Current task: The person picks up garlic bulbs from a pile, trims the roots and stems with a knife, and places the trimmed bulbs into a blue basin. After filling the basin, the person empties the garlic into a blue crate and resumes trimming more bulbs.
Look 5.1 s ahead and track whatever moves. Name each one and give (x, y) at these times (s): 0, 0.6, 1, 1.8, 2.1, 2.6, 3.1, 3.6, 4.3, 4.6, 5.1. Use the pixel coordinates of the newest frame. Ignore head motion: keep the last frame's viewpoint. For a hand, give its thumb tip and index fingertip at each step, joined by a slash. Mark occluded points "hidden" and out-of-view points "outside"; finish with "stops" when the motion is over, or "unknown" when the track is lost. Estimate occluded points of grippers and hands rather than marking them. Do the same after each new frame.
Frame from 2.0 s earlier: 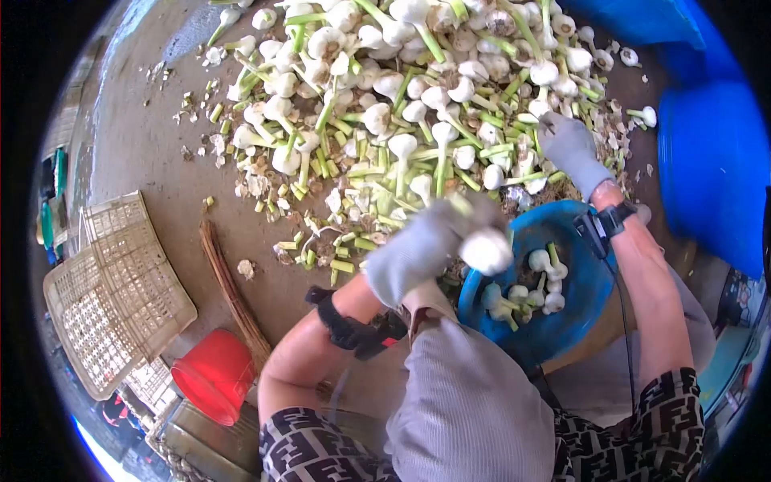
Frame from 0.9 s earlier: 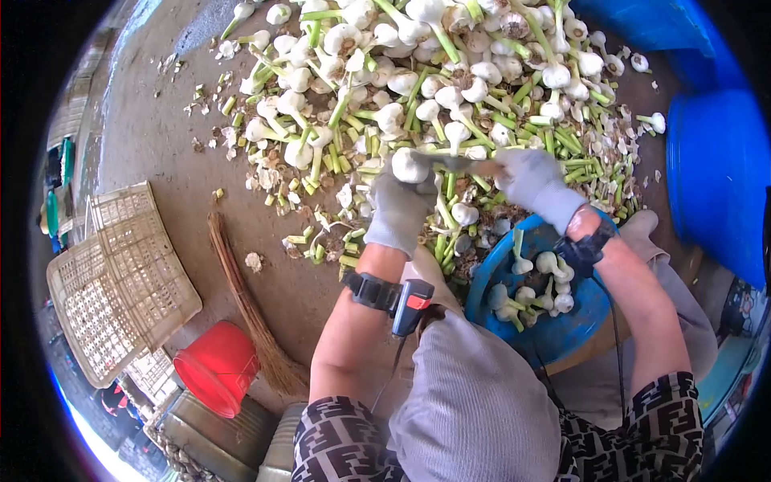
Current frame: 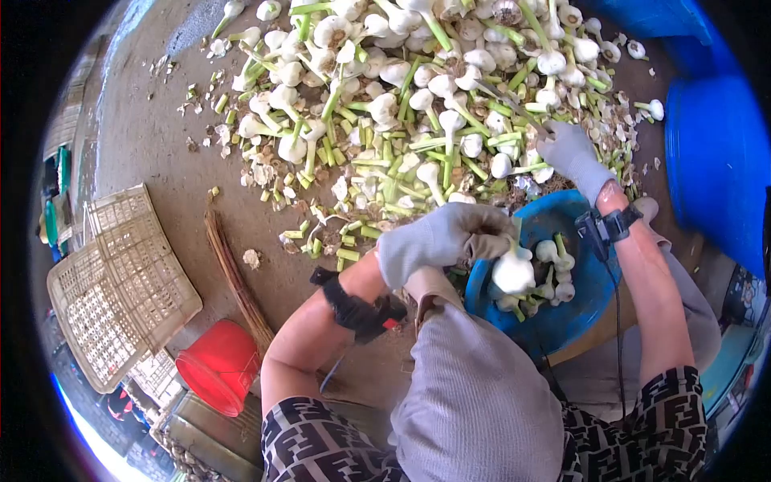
knife with wooden handle: (512, 106) (420, 139) (472, 137) (526, 104) (530, 103) (486, 119) (441, 161) (457, 141) (507, 139) (467, 147) (417, 183)
white garlic bulb: (513, 272) (530, 266) (530, 266) (530, 266) hidden hidden hidden hidden hidden hidden hidden
white garlic bulb: (429, 174) (423, 171) (398, 164) (482, 218) (554, 249) (554, 249) hidden hidden hidden hidden hidden
white garlic bulb: (442, 86) (442, 86) (442, 86) (442, 86) (446, 99) (452, 121) (415, 142) (421, 148) hidden hidden hidden
white garlic bulb: (422, 100) (422, 100) (422, 100) (422, 100) (422, 100) (422, 100) (422, 100) (422, 100) (418, 128) (440, 176) (427, 161)
left hand: (501, 249)/(504, 242) (419, 156)/(418, 152) (384, 150)/(406, 155) (482, 209)/(495, 192) (451, 101)/(458, 83) (447, 143)/(443, 145) (403, 142)/(416, 138) (429, 147)/(432, 141) (432, 121)/(428, 121) (439, 148)/(444, 156) (445, 172)/(447, 170)
right hand: (541, 140)/(544, 133) (473, 158)/(473, 151) (514, 157)/(515, 151) (544, 128)/(545, 120) (550, 142)/(555, 135) (510, 144)/(510, 139) (492, 166)/(494, 153) (488, 147)/(486, 139) (521, 147)/(525, 140) (501, 158)/(502, 154) (470, 182)/(466, 167)

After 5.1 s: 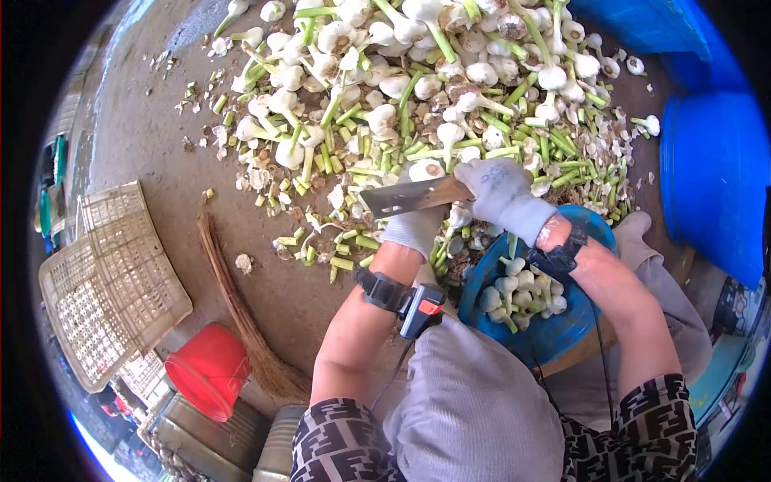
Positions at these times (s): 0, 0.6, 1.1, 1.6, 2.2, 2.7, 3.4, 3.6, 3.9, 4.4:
knife with wooden handle: (416, 195) (541, 119) (484, 154) (468, 155) (426, 179) (567, 111) (502, 139) (521, 140) (414, 189) (429, 168)
white garlic bulb: (425, 172) (521, 264) hidden hidden hidden hidden hidden hidden hidden hidden
white garlic bulb: (449, 134) (449, 134) (413, 174) (417, 167) (424, 162) (549, 277) hidden hidden hidden hidden
white garlic bulb: (469, 102) (469, 102) (469, 102) (469, 102) (469, 102) (469, 102) (464, 182) (418, 162) (419, 156) (426, 150)
left hand: (443, 184)/(445, 183) (476, 192)/(498, 174) (410, 153)/(416, 158) (402, 152)/(420, 160) (437, 174)/(440, 174) (533, 200)/(531, 171) (462, 157)/(467, 165) (405, 146)/(417, 150) (425, 159)/(437, 158) (452, 164)/(451, 161)
right hand: (468, 196)/(465, 181) (558, 149)/(562, 141) (510, 164)/(511, 159) (508, 170)/(510, 166) (473, 186)/(471, 172) (582, 146)/(586, 141) (528, 164)/(529, 162) (539, 150)/(542, 148) (471, 187)/(465, 172) (480, 165)/(473, 149)

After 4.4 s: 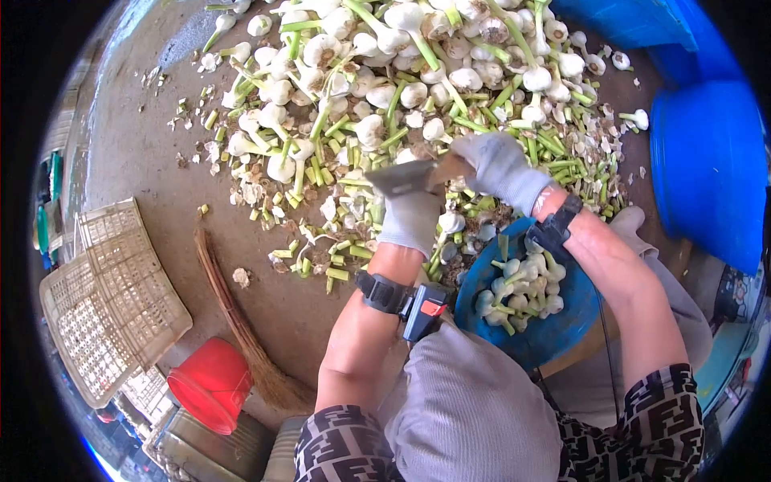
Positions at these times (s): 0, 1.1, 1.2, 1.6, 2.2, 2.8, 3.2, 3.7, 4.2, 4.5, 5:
knife with wooden handle: (417, 176) (403, 179) (404, 182) (492, 126) (480, 141) (512, 144) (432, 180) (506, 146) (488, 137) (506, 111) (481, 142)
white garlic bulb: (412, 159) (407, 181) (402, 173) (362, 181) (402, 191) hidden hidden hidden hidden hidden hidden
white garlic bulb: (458, 165) (458, 165) (458, 165) (458, 165) (458, 165) (457, 162) (418, 159) (438, 183) (424, 179) (480, 151) hidden
left hand: (439, 171)/(439, 168) (416, 181)/(420, 177) (411, 181)/(409, 179) (363, 173)/(371, 178) (403, 182)/(421, 186) (449, 175)/(440, 165) (432, 185)/(433, 179) (461, 198)/(455, 181) (451, 193)/(447, 186) (448, 164)/(437, 135) (444, 148)/(442, 142)
right hand: (467, 170)/(460, 156) (461, 186)/(456, 172) (460, 179)/(454, 169) (511, 141)/(508, 133) (506, 159)/(505, 149) (536, 170)/(538, 166) (479, 191)/(485, 185) (527, 155)/(529, 153) (511, 155)/(514, 149) (484, 129)/(472, 132) (516, 170)/(514, 165)

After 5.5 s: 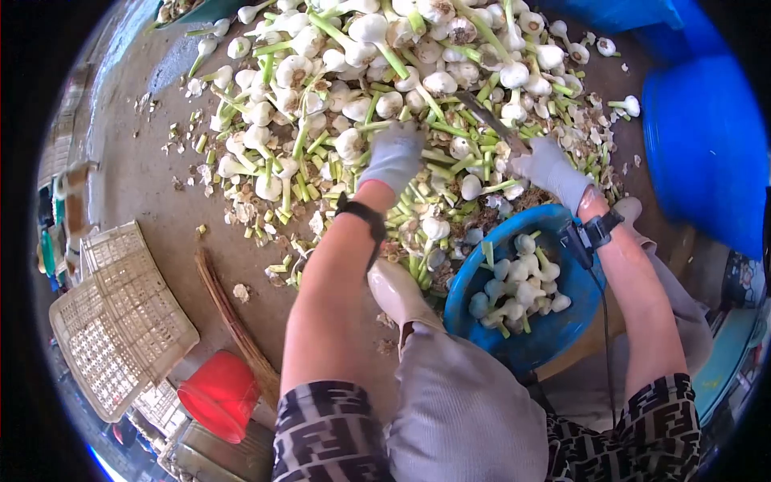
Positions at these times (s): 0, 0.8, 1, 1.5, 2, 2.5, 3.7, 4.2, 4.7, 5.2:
knife with wooden handle: (494, 123) (397, 208) (380, 210) (508, 127) (482, 157) (475, 152) (376, 206) (500, 122) (367, 145) (423, 148)
white garlic bulb: hidden (387, 185) (388, 181) (473, 267) hidden hidden hidden hidden hidden hidden
white garlic bulb: hidden hidden hidden hidden (394, 201) (385, 193) (373, 191) hidden hidden hidden
left hand: (418, 155)/(416, 138) (385, 179)/(396, 178) (390, 187)/(400, 182) (457, 252)/(472, 229) (396, 194)/(402, 187) (371, 173)/(385, 174) (392, 204)/(388, 193) (289, 104)/(283, 110) (324, 165)/(338, 161) (338, 163)/(349, 166)
right hand: (513, 161)/(520, 160) (448, 201)/(445, 191) (435, 202)/(427, 184) (520, 140)/(523, 134) (500, 168)/(500, 163) (492, 162)/(494, 159) (422, 193)/(418, 180) (518, 147)/(521, 141) (406, 154)/(406, 148) (454, 155)/(456, 149)

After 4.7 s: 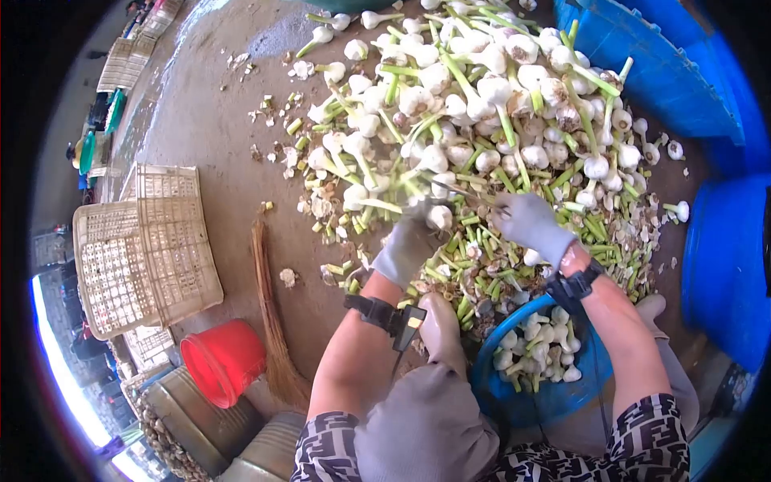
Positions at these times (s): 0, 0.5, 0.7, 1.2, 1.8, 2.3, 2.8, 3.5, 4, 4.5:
knife with wooden handle: (467, 195) (510, 213) (453, 242) (473, 225) (561, 196) (507, 225) (503, 229) (482, 188) (476, 230) (491, 229)
white garlic bulb: (440, 217) (451, 215) (458, 217) (474, 212) hidden hidden hidden hidden hidden hidden
white garlic bulb: hidden hidden hidden hidden hidden (482, 220) (478, 240) (472, 237) hidden hidden
left hand: (425, 199)/(438, 200) (438, 203)/(448, 209) (445, 214)/(457, 210) (472, 219)/(476, 220) (447, 115)/(443, 102) (493, 232)/(491, 222) (494, 250)/(488, 247) (471, 232)/(476, 233) (454, 228)/(434, 232) (366, 171)/(343, 166)
right hand: (498, 215)/(499, 209) (534, 227)/(536, 222) (492, 246)/(497, 234) (509, 232)/(509, 222) (572, 217)/(574, 210) (519, 240)/(522, 231) (528, 239)/(528, 232) (486, 228)/(485, 220) (499, 252)/(504, 256) (512, 260)/(515, 261)

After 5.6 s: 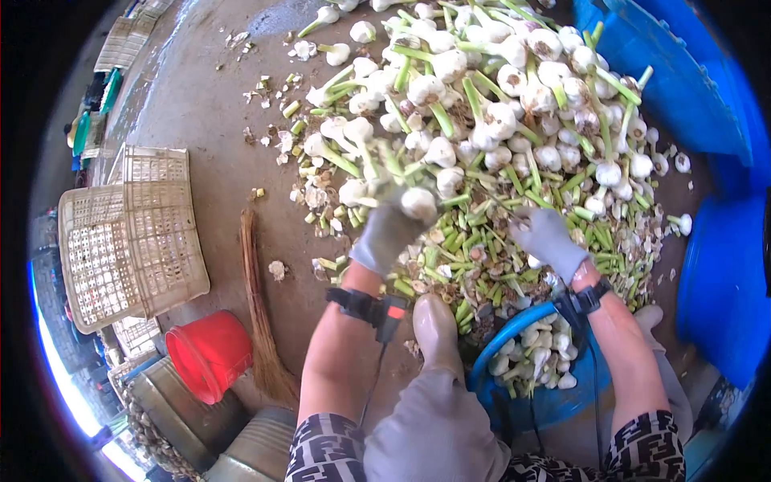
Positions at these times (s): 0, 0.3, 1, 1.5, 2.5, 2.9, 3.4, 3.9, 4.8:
knife with wooden handle: (496, 202) (498, 220) (455, 245) (581, 196) (594, 206) (598, 213) (535, 190) (527, 210) (591, 183)
white garlic bulb: (418, 202) (463, 251) (457, 220) (535, 373) stops
white garlic bulb: hidden hidden hidden hidden hidden hidden (481, 179) (505, 204) (517, 221)
left hand: (402, 182)/(423, 187) (466, 230)/(474, 236) (467, 235)/(471, 233) (508, 179)/(509, 169) (542, 185)/(544, 166) (516, 190)/(510, 185) (469, 204)/(459, 190) (502, 230)/(503, 229) (536, 248)/(533, 214)
right hand: (512, 226)/(515, 218) (528, 236)/(524, 230) (499, 254)/(500, 241) (584, 226)/(586, 222) (592, 242)/(596, 237) (593, 249)/(597, 246) (550, 232)/(553, 231) (542, 242)/(542, 239) (577, 222)/(572, 222)

